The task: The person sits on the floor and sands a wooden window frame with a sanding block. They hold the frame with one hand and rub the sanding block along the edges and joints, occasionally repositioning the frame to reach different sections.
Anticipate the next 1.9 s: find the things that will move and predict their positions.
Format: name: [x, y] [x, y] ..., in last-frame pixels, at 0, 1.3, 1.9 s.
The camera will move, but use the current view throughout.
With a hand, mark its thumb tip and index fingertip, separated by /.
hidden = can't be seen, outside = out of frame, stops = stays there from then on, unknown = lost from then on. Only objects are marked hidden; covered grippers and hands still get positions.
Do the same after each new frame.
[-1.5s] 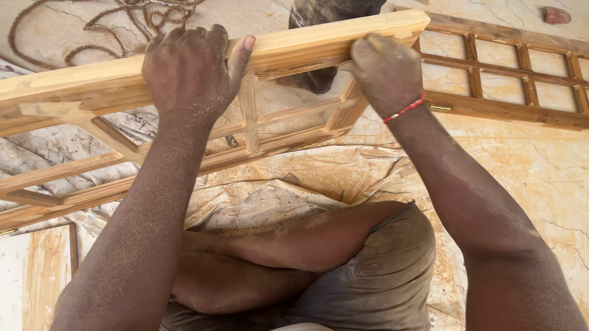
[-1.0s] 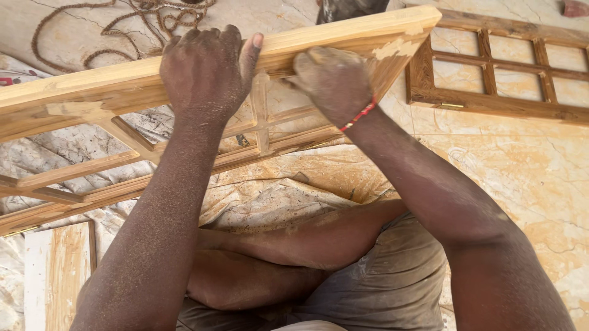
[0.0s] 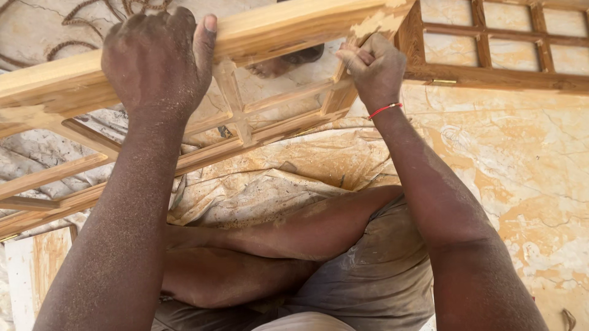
light wooden lattice window frame: [127, 154] [119, 162] [118, 166]
small sanding block: [350, 48] [339, 33] [326, 84]
left hand: [201, 25]/[178, 41] [197, 31]/[163, 47] [189, 32]/[162, 39]
right hand: [337, 53]/[360, 66] [334, 42]/[351, 59] [320, 83]/[321, 95]

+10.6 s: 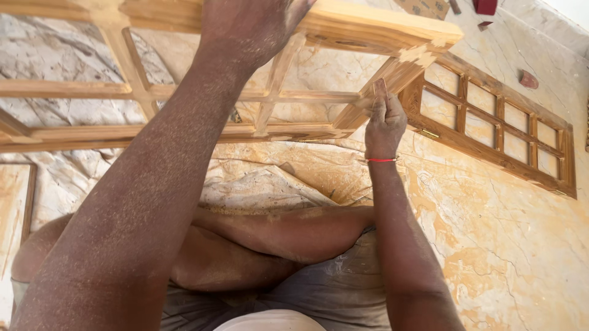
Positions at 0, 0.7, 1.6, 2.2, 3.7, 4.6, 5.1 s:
light wooden lattice window frame: [141, 91] [167, 93] [211, 137] [191, 146] [178, 152] [168, 108] [289, 123]
small sanding block: [380, 89] [322, 75] [345, 202] [327, 210] hidden [282, 101] [404, 112]
left hand: [311, 6]/outside [294, 40]/[288, 10] [179, 209]/[210, 161] [154, 253]/[172, 200] [188, 203]/[204, 166] [119, 68]/[61, 25] [287, 83]/[247, 44]
right hand: [378, 94]/[370, 90] [331, 89]/[325, 83] [354, 202]/[342, 177] [341, 202]/[321, 184] [355, 182]/[347, 164] [294, 106]/[286, 100] [403, 119]/[397, 113]

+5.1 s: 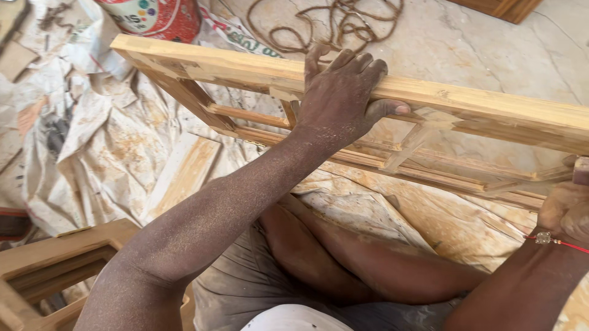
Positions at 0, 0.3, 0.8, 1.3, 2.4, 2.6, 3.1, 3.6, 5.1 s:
light wooden lattice window frame: [403, 152] [417, 159] [432, 157] [359, 147] [352, 148] [351, 146] [351, 148] [349, 142] [341, 138]
small sanding block: [581, 170] outside outside [332, 177] hidden hidden hidden hidden hidden
left hand: [406, 112]/[376, 70] [435, 125]/[406, 80] [369, 96]/[339, 68] [324, 51]/[295, 24] [333, 37]/[298, 1] [336, 40]/[304, 4] [331, 42]/[302, 2] [330, 36]/[298, 3] [328, 32]/outside
right hand: [576, 180]/[568, 170] outside outside [334, 182]/[330, 177] [327, 143]/[327, 127] [335, 147]/[340, 134] [321, 146]/[323, 133] [317, 164]/[317, 153] [321, 146]/[324, 137]

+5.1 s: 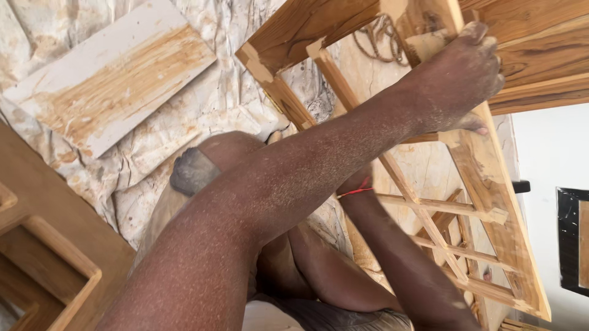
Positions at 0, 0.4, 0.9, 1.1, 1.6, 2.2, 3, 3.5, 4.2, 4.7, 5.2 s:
light wooden lattice window frame: [414, 203] [411, 200] [417, 204] [421, 207] [421, 212] [421, 208] [417, 211] [418, 210] [423, 210] [424, 211] [432, 218]
left hand: [485, 138]/[477, 74] [481, 133]/[475, 67] [483, 137]/[478, 72] [486, 138]/[481, 75] [485, 141]/[482, 79] [484, 143]/[475, 83] [481, 144]/[476, 84] [482, 146]/[484, 83] [486, 143]/[483, 85] [483, 142]/[472, 85] [467, 149]/[475, 94]
right hand: [330, 156]/[331, 148] [341, 153]/[342, 145] [342, 154]/[344, 148] [316, 153]/[317, 146] [298, 152]/[299, 146] [333, 156]/[335, 152] [315, 155]/[318, 154] [315, 180]/[318, 179] [301, 150]/[305, 151] [307, 174]/[311, 175] [300, 165]/[299, 169]

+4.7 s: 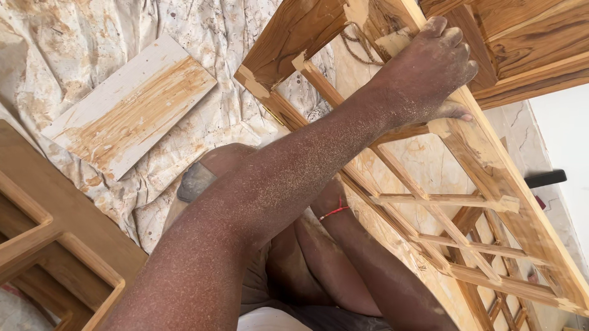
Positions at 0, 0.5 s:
left hand: [471, 121]/[451, 66] [457, 131]/[456, 74]

